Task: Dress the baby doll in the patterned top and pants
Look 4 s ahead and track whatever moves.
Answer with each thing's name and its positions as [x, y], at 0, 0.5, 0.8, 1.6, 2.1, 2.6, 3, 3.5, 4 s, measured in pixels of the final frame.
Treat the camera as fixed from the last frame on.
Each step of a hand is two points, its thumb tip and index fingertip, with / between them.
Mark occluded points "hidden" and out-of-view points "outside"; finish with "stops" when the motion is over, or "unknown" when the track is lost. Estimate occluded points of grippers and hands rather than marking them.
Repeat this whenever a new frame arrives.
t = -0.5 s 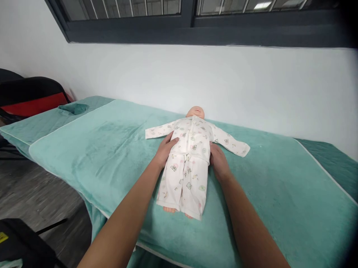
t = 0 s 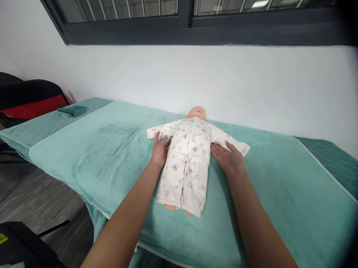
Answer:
left hand: [168, 137]/[159, 132] [156, 139]/[143, 136] [156, 142]/[153, 130] [151, 137]/[150, 130] [148, 136]/[150, 131] [150, 136]/[153, 130] [147, 135]/[147, 126] [148, 134]/[149, 131] [148, 136]/[150, 132]
right hand: [225, 142]/[219, 141] [259, 151]/[257, 147] [239, 144]/[247, 139] [237, 151]/[244, 146] [238, 151]/[246, 146] [239, 151]/[245, 146] [240, 151]/[245, 146] [241, 151]/[244, 146] [247, 153]/[244, 147]

